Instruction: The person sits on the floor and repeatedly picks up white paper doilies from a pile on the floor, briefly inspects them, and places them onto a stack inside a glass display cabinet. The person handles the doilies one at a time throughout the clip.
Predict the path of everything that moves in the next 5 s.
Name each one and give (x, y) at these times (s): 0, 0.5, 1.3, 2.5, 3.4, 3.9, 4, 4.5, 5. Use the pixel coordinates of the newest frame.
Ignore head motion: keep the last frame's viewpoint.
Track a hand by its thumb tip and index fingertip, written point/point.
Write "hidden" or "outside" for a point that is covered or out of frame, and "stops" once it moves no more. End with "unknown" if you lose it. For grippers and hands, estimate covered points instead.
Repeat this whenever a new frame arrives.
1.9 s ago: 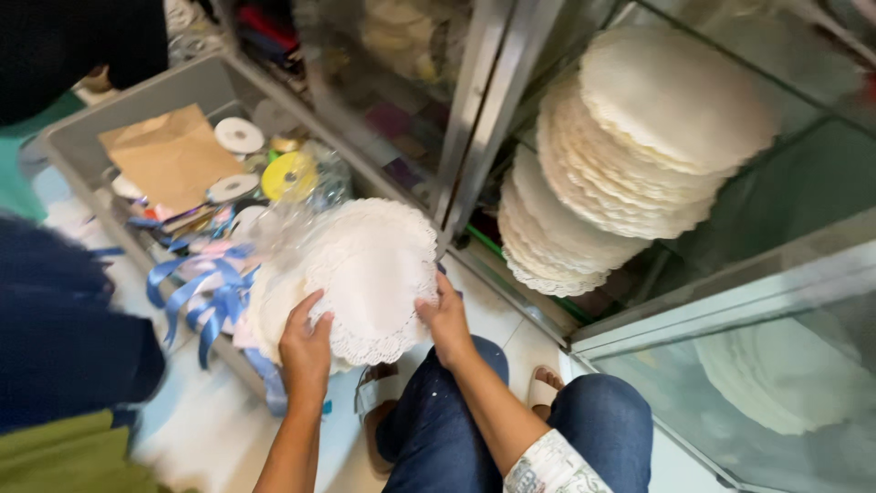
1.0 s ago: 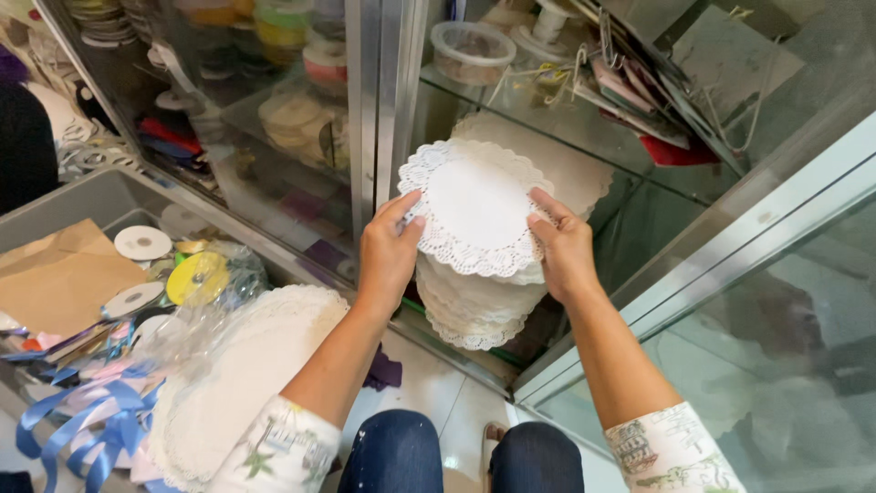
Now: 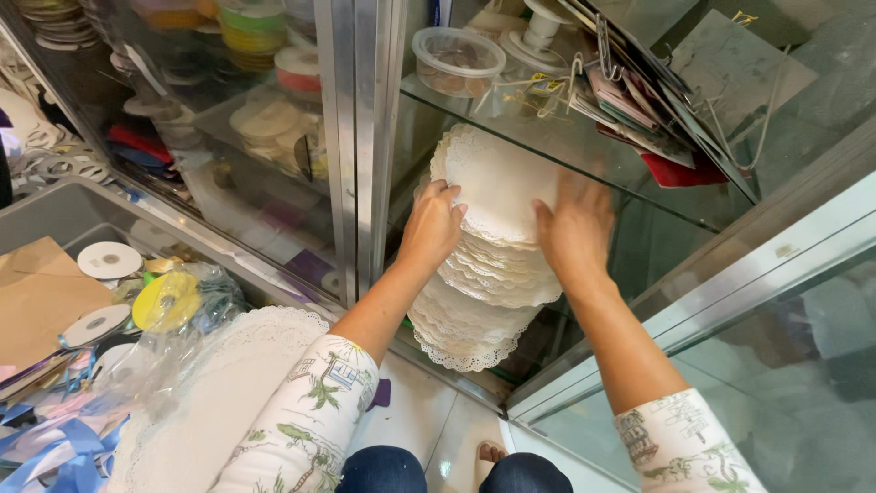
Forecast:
white lace paper doily: (509, 185) (511, 185) (536, 176) (536, 176) (536, 176) (536, 176) (536, 176) hidden hidden
white lace paper doily: (205, 411) (205, 411) (205, 411) (226, 414) (304, 372) (422, 257) (450, 240) (514, 183) (515, 184)
left hand: (464, 209)/(460, 191) (357, 284)/(355, 260) (294, 456)/(272, 418) (236, 424)/(253, 412) (214, 376)/(205, 341) (350, 262)/(332, 220) (382, 235)/(366, 194) (459, 193)/(453, 167) (458, 206)/(462, 186)
right hand: (533, 209)/(565, 167) (476, 244)/(480, 206) (339, 372)/(334, 363) (339, 389)/(330, 393) (375, 375)/(401, 316) (498, 272)/(506, 224) (520, 254)/(527, 211) (565, 209)/(581, 183) (563, 207)/(582, 177)

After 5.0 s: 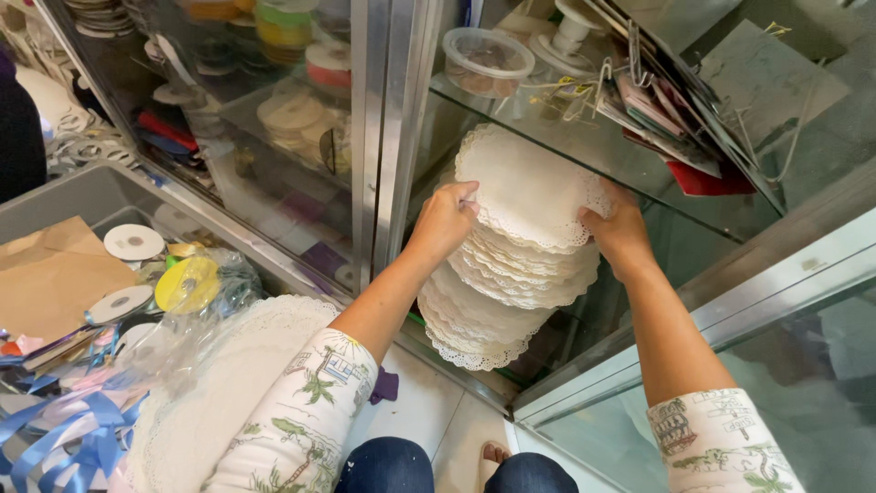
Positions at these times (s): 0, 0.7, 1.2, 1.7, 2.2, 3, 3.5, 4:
white lace paper doily: (531, 188) (564, 176) (564, 176) (564, 176) (564, 176) (564, 176) hidden hidden
white lace paper doily: (219, 400) (219, 400) (219, 400) (220, 420) (276, 390) (485, 236) (531, 184) (541, 180)
left hand: (474, 206)/(479, 187) (276, 370)/(275, 345) (314, 475)/(305, 420) (270, 447)/(285, 427) (214, 396)/(218, 376) (427, 239)/(391, 188) (464, 249)/(454, 197) (506, 253)/(516, 215)
right hand: (579, 212)/(600, 183) (538, 271)/(548, 238) (351, 385)/(358, 357) (368, 383)/(372, 362) (351, 390)/(374, 350) (561, 242)/(563, 216) (589, 208)/(592, 194) (634, 202)/(642, 195)

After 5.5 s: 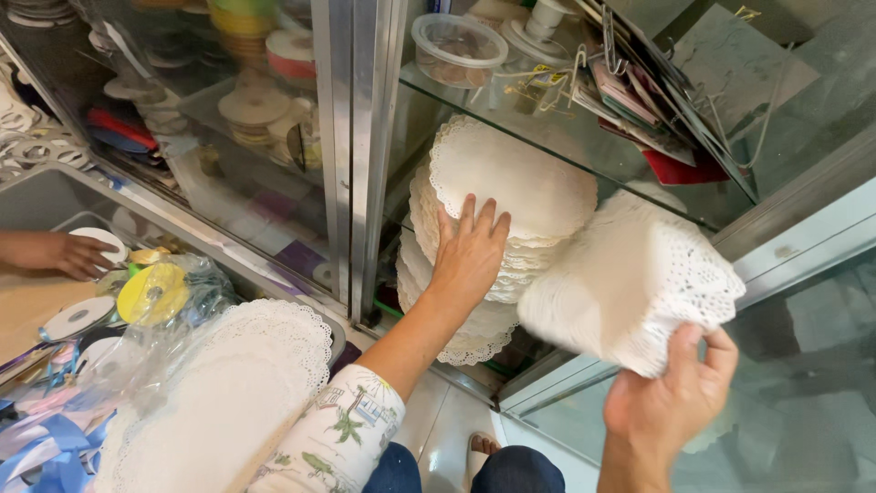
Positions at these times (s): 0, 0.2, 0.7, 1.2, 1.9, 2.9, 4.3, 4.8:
white paper doily with wide lace border: (632, 283) (624, 297) (512, 279) (518, 180) (530, 171) stops
white lace paper doily: (205, 411) (205, 411) (205, 411) (205, 411) (205, 411) (205, 411) (209, 429) (208, 428)
left hand: (487, 240)/(502, 215) (504, 257)/(505, 230) (448, 276)/(436, 229) (451, 212)/(441, 182) (239, 376)/(240, 352) (294, 443)/(269, 413) (267, 404)/(261, 408) (246, 422)/(250, 418)
right hand: (692, 323)/(704, 322) (713, 347)/(709, 350) (611, 297)/(620, 281) (598, 204)/(600, 183) (590, 211)/(595, 182) (327, 395)/(336, 367) (313, 408)/(333, 365) (315, 406)/(335, 365)

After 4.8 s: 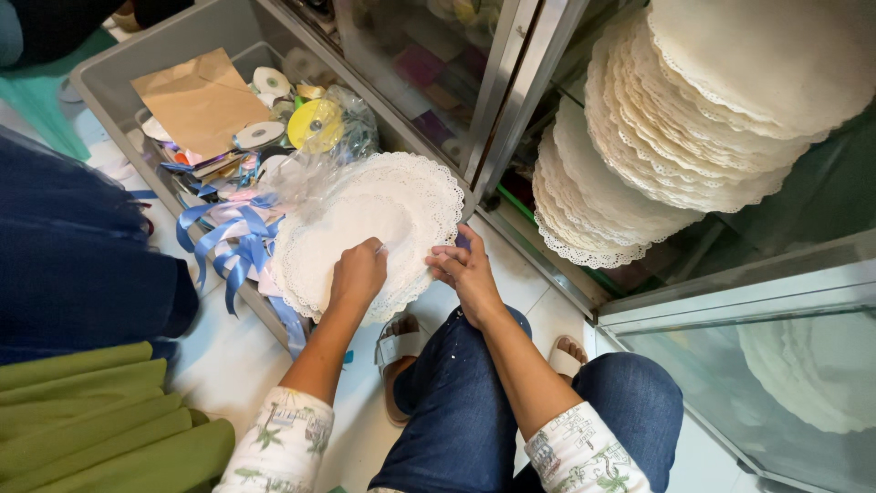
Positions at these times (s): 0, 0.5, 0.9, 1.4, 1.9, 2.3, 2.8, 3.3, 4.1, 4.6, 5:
white lace paper doily: (353, 246) (418, 210) (467, 196) (692, 82) (739, 33) (743, 37) (754, 51) stops
left hand: (381, 252)/(382, 252) (354, 197)/(361, 189) (397, 175)/(398, 160) (614, 58)/(599, 20) (614, 72)/(596, 28) (433, 167)/(424, 138) (349, 256)/(342, 234) (395, 284)/(398, 264) (398, 283)/(396, 263) (386, 271)/(391, 267) (377, 269)/(383, 264)
right hand: (441, 256)/(462, 227) (454, 243)/(457, 236) (532, 210)/(577, 165) (777, 120)/(796, 84) (814, 85)/(833, 61) (804, 84)/(828, 67) (761, 145)/(778, 127) (460, 245)/(457, 232) (461, 251)/(456, 243) stops

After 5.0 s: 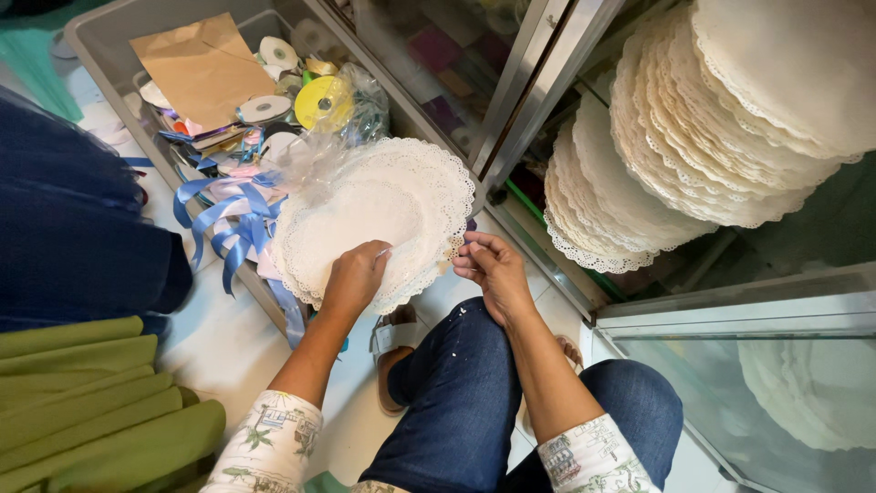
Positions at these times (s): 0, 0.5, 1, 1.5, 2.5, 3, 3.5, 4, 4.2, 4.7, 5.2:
white lace paper doily: (353, 236) (399, 193) (439, 215) (658, 100) (805, 37) (820, 37) (799, 54) (833, 37) (852, 26) (862, 20) (824, 46)
left hand: (384, 254)/(389, 250) (375, 197)/(388, 188) (367, 184)/(366, 168) (536, 75)/(524, 12) (710, 78)/(710, 17) (591, 102)/(593, 72) (519, 166)/(521, 141) (444, 220)/(445, 201) (421, 233)/(418, 215) (380, 243)/(382, 227) (359, 257)/(364, 240)
right hand: (472, 244)/(467, 235) (473, 238)/(471, 226) (484, 246)/(517, 206) (707, 146)/(746, 90) (856, 103)/outside outside outside (857, 80)/outside (778, 88)/(833, 27) (840, 78)/(835, 42) (739, 117)/(760, 70)

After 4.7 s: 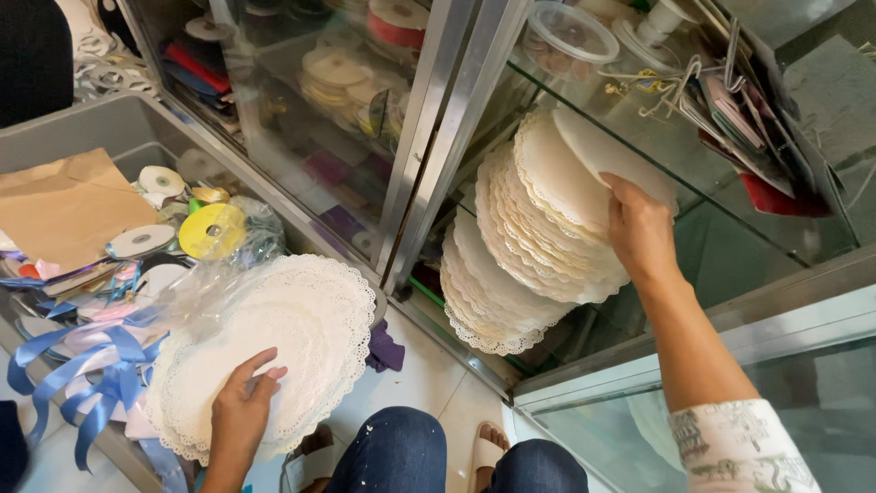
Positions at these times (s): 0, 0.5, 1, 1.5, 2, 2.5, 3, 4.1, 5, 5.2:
white lace paper doily: (609, 164) (590, 183) (587, 181) (559, 223) stops
white lace paper doily: (239, 359) (239, 359) (239, 359) (239, 359) (239, 359) (239, 359) (239, 359) (239, 359) (265, 375) (269, 375)
left hand: (273, 371)/(276, 352) (251, 390)/(256, 369) (240, 401)/(246, 379) (252, 405)/(257, 382) (314, 387)/(310, 359) (320, 388)/(305, 358) (312, 378)/(303, 363) (306, 386)/(305, 368) (321, 385)/(320, 381) (324, 386)/(322, 382)
right hand: (613, 195)/(604, 173) (560, 225)/(565, 191) (588, 211)/(574, 195) (517, 254)/(512, 220) (357, 352)/(349, 342) (349, 368)/(343, 354) (349, 372)/(339, 358) (344, 371)/(336, 353) (329, 375)/(327, 374) (332, 376)/(333, 376)

